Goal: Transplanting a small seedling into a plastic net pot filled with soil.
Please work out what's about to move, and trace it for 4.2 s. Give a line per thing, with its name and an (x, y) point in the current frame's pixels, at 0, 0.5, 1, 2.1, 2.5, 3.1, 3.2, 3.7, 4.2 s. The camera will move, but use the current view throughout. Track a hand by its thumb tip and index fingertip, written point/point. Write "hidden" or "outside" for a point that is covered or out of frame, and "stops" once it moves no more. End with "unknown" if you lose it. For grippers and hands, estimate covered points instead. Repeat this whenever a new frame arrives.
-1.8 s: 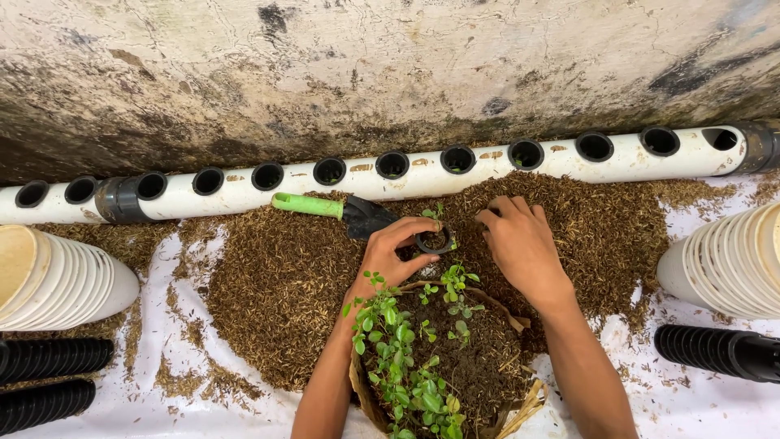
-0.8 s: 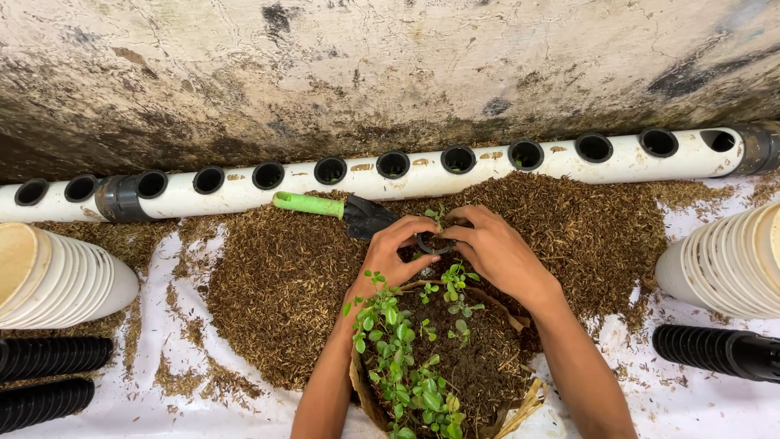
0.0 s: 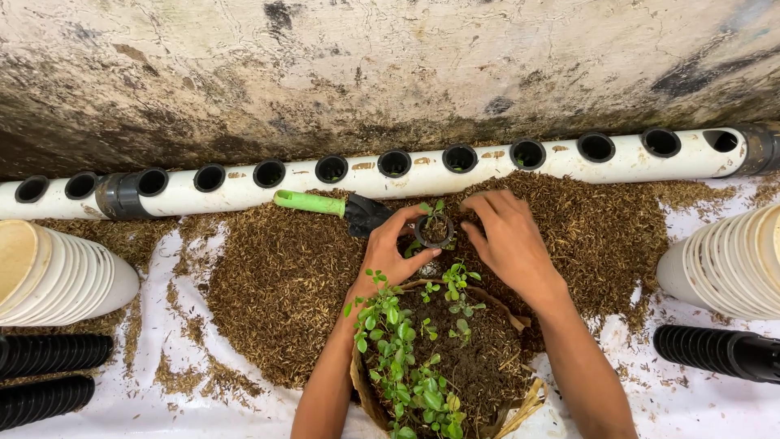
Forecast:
left hand: (436, 247)/(428, 205) (437, 251)/(430, 207) (439, 255)/(436, 209) (433, 243)/(432, 224) (432, 243)/(432, 209) stops
right hand: (469, 227)/(461, 209) (476, 227)/(468, 221) (462, 232)/(446, 219) (478, 223)/(476, 202) (476, 251)/(468, 233) (469, 226)/(451, 208) (467, 237)/(449, 217) (454, 250)/(439, 238) (454, 251)/(442, 233)

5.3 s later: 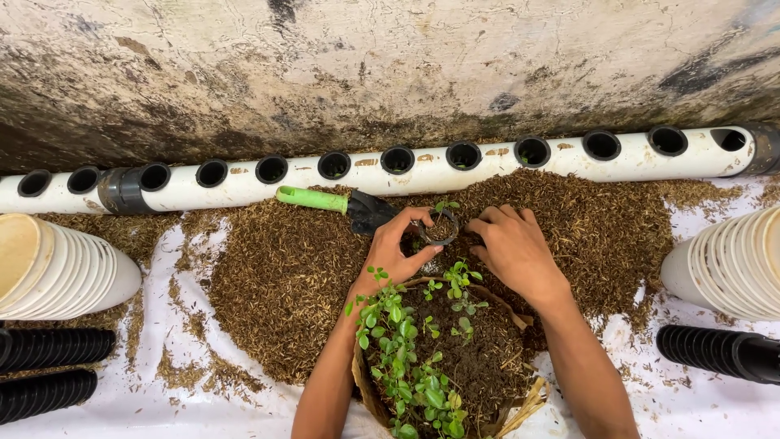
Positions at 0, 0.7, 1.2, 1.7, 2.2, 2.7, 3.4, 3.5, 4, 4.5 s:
right hand: (478, 252)/(471, 232) (471, 224)/(455, 215) (472, 234)/(453, 224) (464, 250)/(450, 237) (460, 251)/(446, 245) (453, 251)/(442, 242) (453, 248)/(442, 240) stops

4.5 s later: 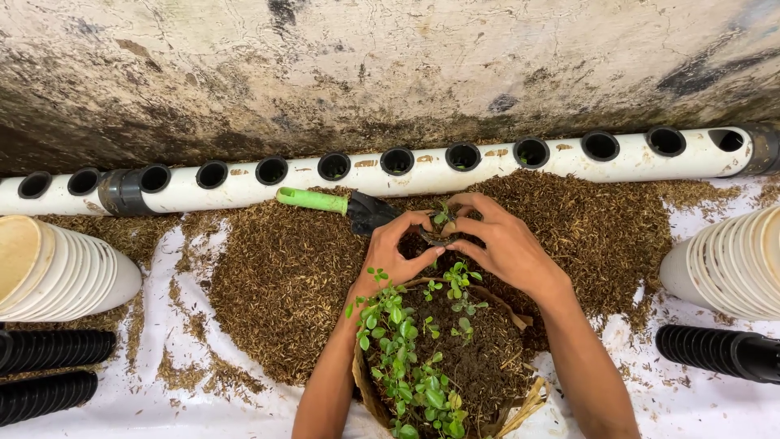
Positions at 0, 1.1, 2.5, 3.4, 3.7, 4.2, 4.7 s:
left hand: (439, 246)/(432, 227) (437, 246)/(433, 226) (443, 250)/(431, 207) (444, 252)/(439, 214) (444, 253)/(438, 223) (443, 251)/(431, 224) (438, 250)/(427, 214)
right hand: (454, 247)/(444, 237) (454, 244)/(446, 232) (479, 252)/(472, 234) (469, 242)/(442, 233) (464, 247)/(444, 241) (458, 254)/(444, 244) (456, 250)/(443, 235)

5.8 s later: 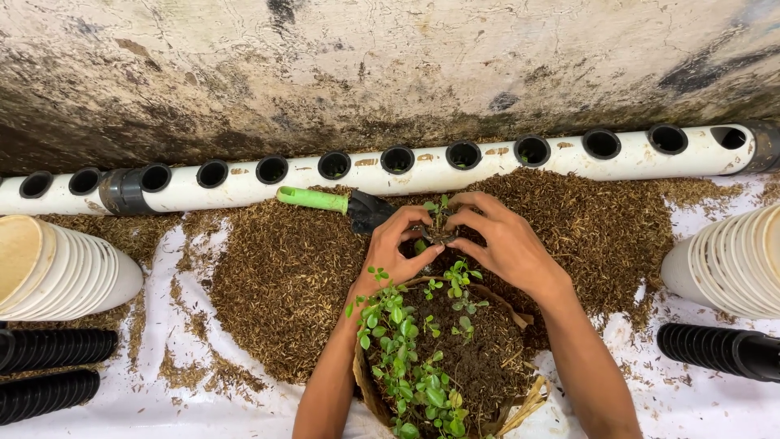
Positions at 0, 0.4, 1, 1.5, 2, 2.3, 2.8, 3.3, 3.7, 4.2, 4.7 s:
left hand: (439, 245)/(431, 220) (441, 244)/(438, 218) (437, 245)/(436, 209) (441, 252)/(441, 211) (439, 250)/(443, 216) (440, 247)/(438, 225) (438, 250)/(436, 212) (441, 247)/(431, 210) stops
right hand: (458, 244)/(447, 229) (454, 244)/(440, 223) (482, 241)/(474, 231) (463, 228)/(453, 214) (475, 233)/(455, 229) (474, 232)/(451, 229) (462, 246)/(450, 232) (454, 249)/(441, 243) (456, 249)/(443, 244) (456, 244)/(445, 236) (456, 244)/(447, 242)

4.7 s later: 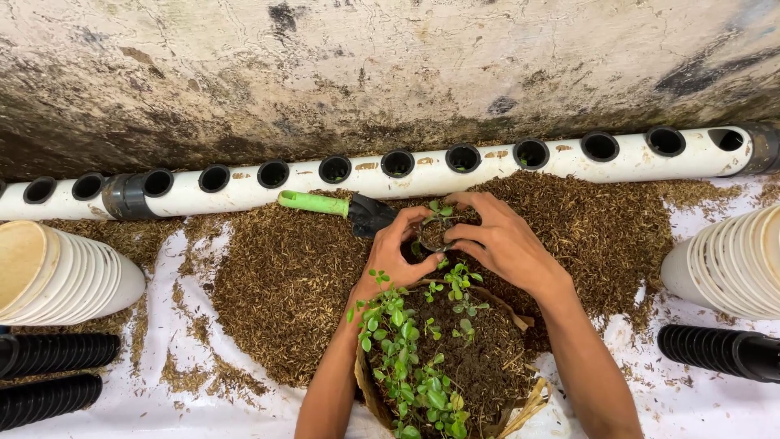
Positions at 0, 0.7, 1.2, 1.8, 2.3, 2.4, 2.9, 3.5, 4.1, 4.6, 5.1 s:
small black net pot with seedling: (435, 233) (435, 232) (435, 233) (435, 232) (433, 233) (434, 234) (434, 237) (435, 236) (432, 230) (422, 239) (419, 236)
right hand: (455, 246)/(446, 245) (455, 245)/(446, 243) (452, 248)/(445, 245) (453, 247)/(441, 239) (482, 217)/(482, 197) (483, 220)/(482, 202) (480, 235)/(474, 222) (470, 229)/(453, 212) (483, 224)/(467, 200) (472, 239)/(462, 231) (459, 246)/(425, 221)

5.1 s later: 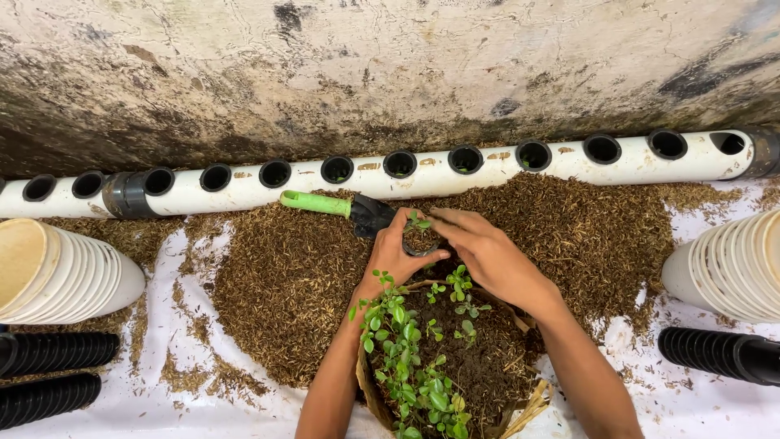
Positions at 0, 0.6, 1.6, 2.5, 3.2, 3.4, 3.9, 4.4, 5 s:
small black net pot with seedling: (420, 237) (430, 232) (426, 231) (431, 232) (438, 228) (436, 226) (434, 223) stops
left hand: (444, 251)/(425, 220) (441, 248)/(429, 207) (448, 253)/(426, 197) (449, 256)/(436, 210) (446, 249)/(437, 201) (445, 249)/(432, 199) (443, 244)/(426, 196) (444, 244)/(425, 196) (446, 244)/(430, 192)
right hand: (462, 246)/(428, 221) (476, 239)/(468, 208) (457, 243)/(426, 215) (454, 246)/(440, 234) (469, 223)/(461, 206) (458, 224)/(443, 192) (466, 234)/(435, 205) (461, 236)/(439, 201) (453, 241)/(429, 220)

